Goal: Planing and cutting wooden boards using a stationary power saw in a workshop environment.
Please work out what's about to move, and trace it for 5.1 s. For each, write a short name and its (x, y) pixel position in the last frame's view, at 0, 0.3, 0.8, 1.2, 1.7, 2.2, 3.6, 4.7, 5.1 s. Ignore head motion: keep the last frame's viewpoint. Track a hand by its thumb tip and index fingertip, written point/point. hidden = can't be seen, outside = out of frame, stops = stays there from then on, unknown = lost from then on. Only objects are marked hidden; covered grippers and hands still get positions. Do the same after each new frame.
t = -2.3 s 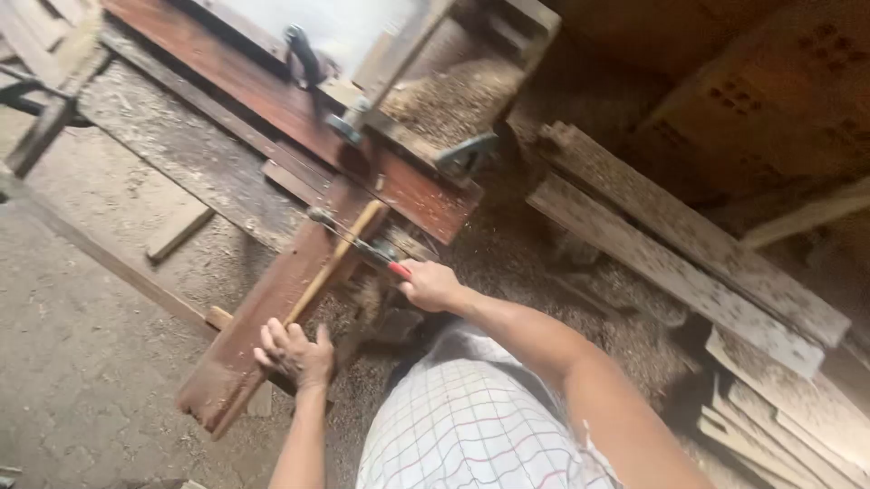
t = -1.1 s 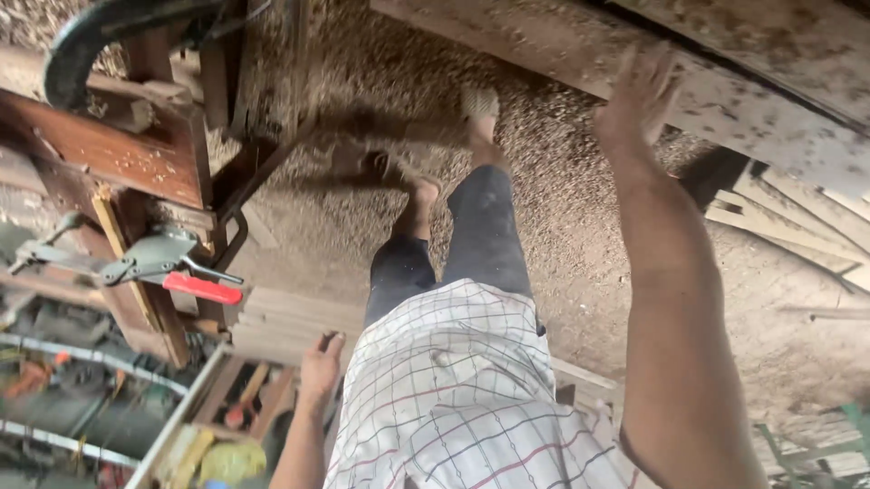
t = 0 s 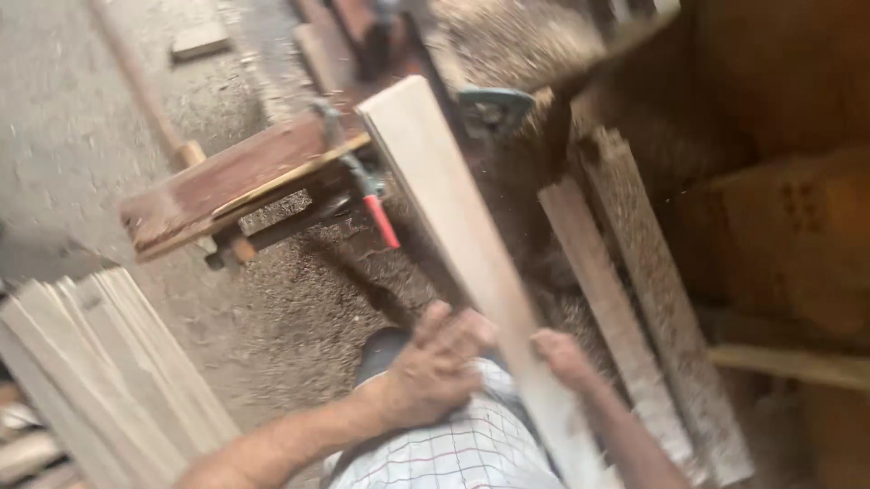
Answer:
pale wooden board: (492, 292) (234, 351) (212, 385) (142, 307) (198, 208) (110, 157) (183, 30) (95, 134) (129, 11)
red-brown wooden sliding carriage: (245, 183) (245, 183) (245, 183) (245, 183) (245, 183) (245, 183) (245, 183) (280, 216) (274, 190)
red-handled toggle clamp: (360, 177) (360, 177) (360, 177) (360, 177) (360, 177) (353, 190) (332, 78) stops
left hand: (471, 379)/(465, 381) (375, 388)/(364, 380) (290, 361)/(291, 368) (191, 363)/(219, 365) (194, 297)/(211, 332) (186, 209)/(181, 238) (317, 197)/(308, 160) (273, 223)/(263, 182) (263, 190)/(255, 154)
right hand: (536, 340)/(527, 346) (385, 370)/(376, 381) (293, 363)/(324, 323) (275, 188)/(270, 168) (389, 113)/(391, 83) (364, 252)/(380, 248) (346, 117)/(351, 97) (370, 146)/(376, 132) (343, 111)/(351, 73)

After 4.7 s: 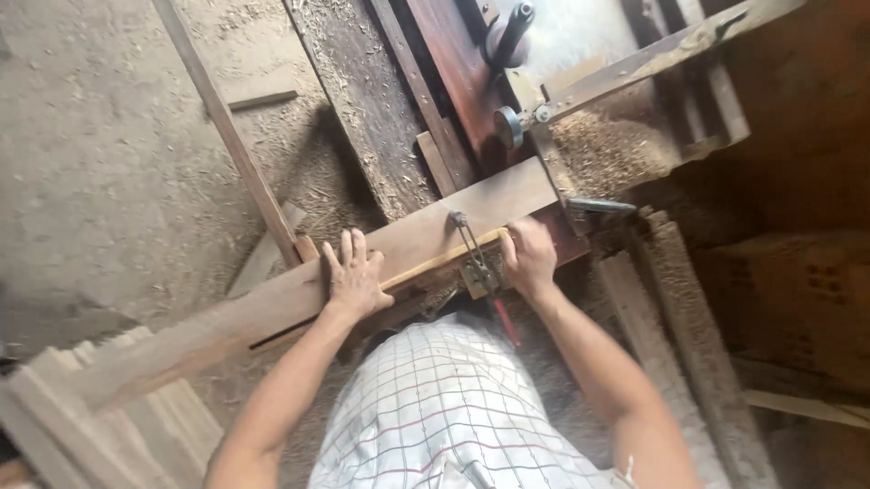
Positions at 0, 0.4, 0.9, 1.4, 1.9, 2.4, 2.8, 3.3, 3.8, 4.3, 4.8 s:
pale wooden board: (313, 289) (326, 236) (330, 175) (331, 152) (333, 132) (332, 128) (333, 126) (329, 121) (324, 120) (318, 120) (289, 110)
red-brown wooden sliding carriage: (387, 288) (368, 259) (355, 219) (348, 212) (347, 193) (344, 189) (343, 186) (343, 181) (340, 181) (340, 179) (341, 146)
red-handled toggle clamp: (481, 272) (481, 272) (481, 272) (481, 272) (481, 272) (481, 272) (481, 272) (481, 272) (481, 272) (481, 272) (439, 107)
left hand: (391, 301)/(378, 260) (378, 268)/(368, 231) (366, 219)/(354, 185) (360, 199)/(345, 168) (361, 182)/(349, 151) (358, 182)/(343, 150) (356, 174)/(347, 142) (356, 168)/(346, 139) (353, 164)/(346, 133) (365, 163)/(344, 134) (370, 128)/(344, 100)
right hand: (502, 234)/(508, 220) (458, 185)/(467, 147) (442, 129)/(452, 93) (436, 112)/(444, 78) (436, 100)/(444, 68) (436, 96)/(444, 63) (435, 93)/(443, 61) (433, 89)/(442, 54) (431, 87)/(440, 54) (428, 85)/(438, 52) (443, 112)/(450, 110)

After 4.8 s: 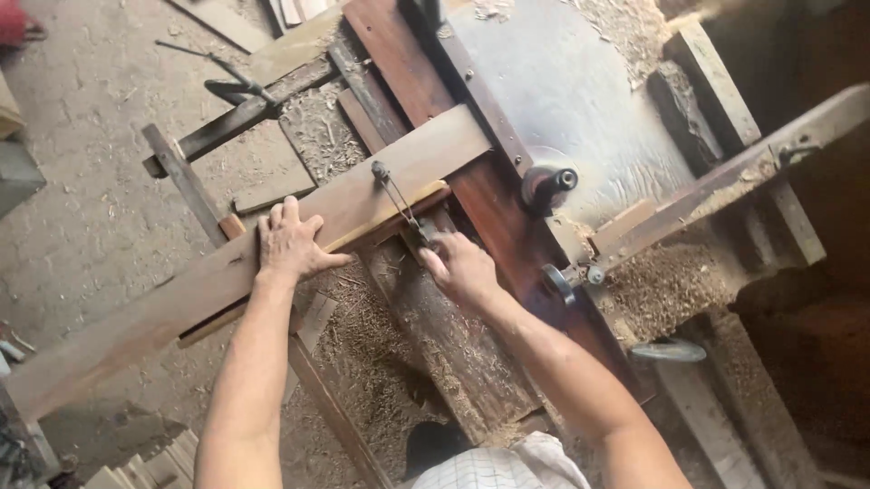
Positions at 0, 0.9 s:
pale wooden board: (258, 261) (255, 362)
red-brown wooden sliding carriage: (326, 258) (385, 321)
red-handled toggle clamp: (421, 231) (468, 315)
left hand: (349, 258)/(319, 227) (296, 292)/(278, 315)
right hand: (423, 254)/(433, 240) (493, 373)/(486, 368)

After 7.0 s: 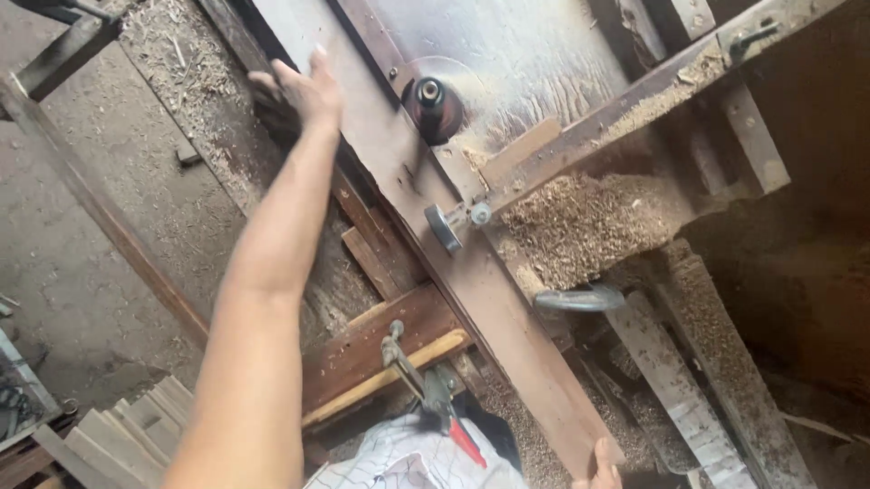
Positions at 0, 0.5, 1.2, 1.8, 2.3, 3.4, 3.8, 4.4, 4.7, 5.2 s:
pale wooden board: (421, 197) (425, 191) (393, 123) (381, 96) (372, 94) (363, 73) (372, 107) (374, 93) (374, 84) (323, 7)
left hand: (319, 50)/(279, 63) (403, 168)/(382, 181) (344, 53)/(332, 66) (357, 81)/(324, 93) (397, 153)/(378, 165) (433, 208)/(411, 214) (440, 224)/(419, 226) (400, 167)/(392, 177) (388, 132)/(380, 144) (319, 33)/(309, 47)
right hand: (588, 469)/(600, 438) (584, 434)/(578, 458) (543, 366)/(537, 402) (512, 337)/(505, 362) (496, 328)/(490, 352) (503, 320)/(505, 309) (572, 303)/(610, 282) (573, 296)/(630, 268) (577, 292)/(630, 265) (576, 279)/(629, 252)

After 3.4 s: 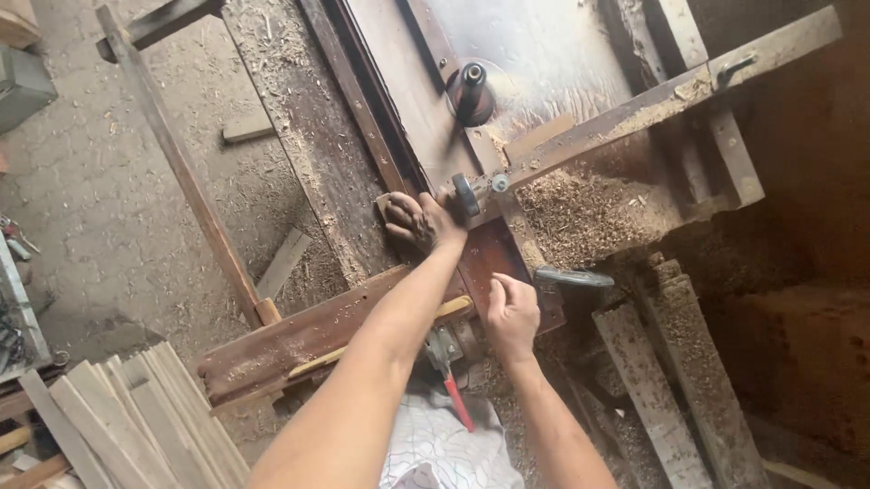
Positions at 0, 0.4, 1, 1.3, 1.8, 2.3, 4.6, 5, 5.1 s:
pale wooden board: (401, 68) (404, 95) (407, 87) (408, 82) (377, 24) outside hidden hidden hidden
reddish-tan wooden board: (652, 401) (652, 401) (652, 401) (652, 401) (652, 401) hidden (669, 419) outside outside
left hand: (443, 189)/(423, 196) (447, 204)/(429, 206) (420, 151)/(411, 162) (413, 121)/(405, 133) (371, 40)/(360, 53) (355, 66)/(342, 43) (608, 361)/(624, 353) (536, 452)/(541, 422) (515, 487)/(508, 451)
right hand: (494, 281)/(496, 274) (557, 277)/(592, 258) (558, 270)/(611, 250) (563, 267)/(611, 247) (562, 254)/(610, 236) (555, 261)/(599, 247) unknown

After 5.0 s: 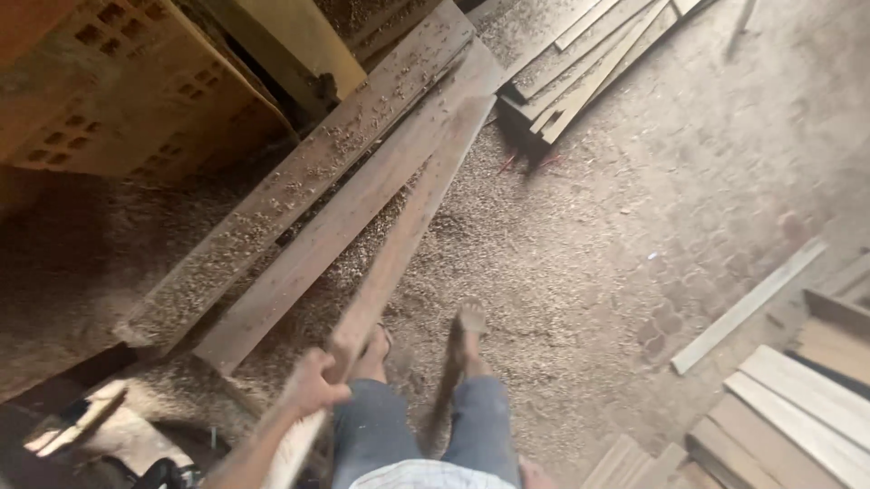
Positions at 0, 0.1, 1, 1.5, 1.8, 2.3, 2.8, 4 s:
reddish-tan wooden board: (374, 292) (372, 320) (422, 465) outside outside outside outside outside
left hand: (341, 394)/(336, 371) (339, 443)/(343, 424) outside outside outside outside outside outside
right hand: (522, 462)/(517, 448) (518, 441)/(516, 441) (439, 431)/(435, 429) outside outside outside outside outside

